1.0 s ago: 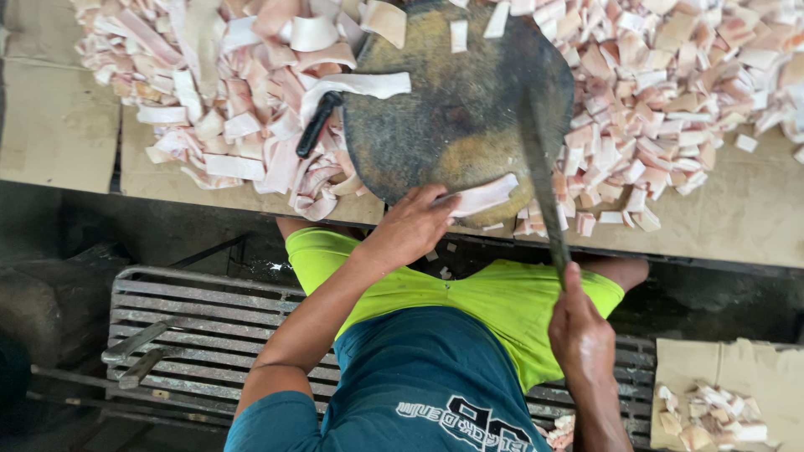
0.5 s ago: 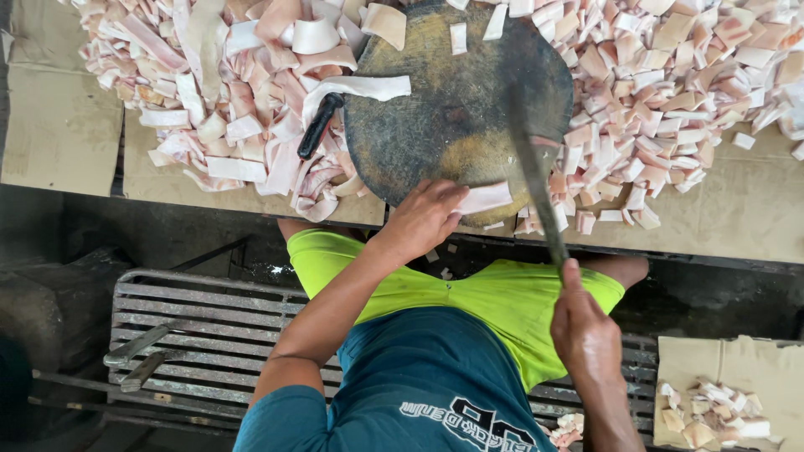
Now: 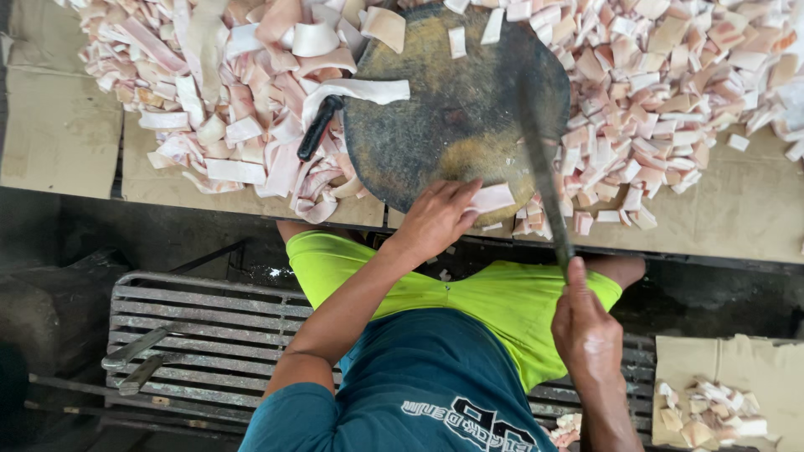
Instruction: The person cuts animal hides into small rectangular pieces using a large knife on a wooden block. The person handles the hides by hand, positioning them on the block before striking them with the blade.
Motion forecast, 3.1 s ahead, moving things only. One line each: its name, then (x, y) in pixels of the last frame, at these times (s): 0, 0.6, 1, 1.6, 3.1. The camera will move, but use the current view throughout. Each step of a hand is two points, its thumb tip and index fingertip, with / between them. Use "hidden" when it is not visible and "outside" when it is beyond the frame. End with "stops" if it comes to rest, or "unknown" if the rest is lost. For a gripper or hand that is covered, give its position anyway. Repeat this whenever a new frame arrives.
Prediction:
large long-bladed knife: (543, 176) (602, 152) (576, 164) (545, 176) (489, 221)
left hand: (476, 214)/(476, 179) (487, 209)/(488, 174) (474, 225)/(471, 205) (446, 226)/(459, 207) (348, 137)/(354, 92)
right hand: (568, 297)/(577, 262) (585, 295)/(614, 271) (582, 297)/(600, 272) (548, 295)/(556, 265) (548, 306)/(547, 273)

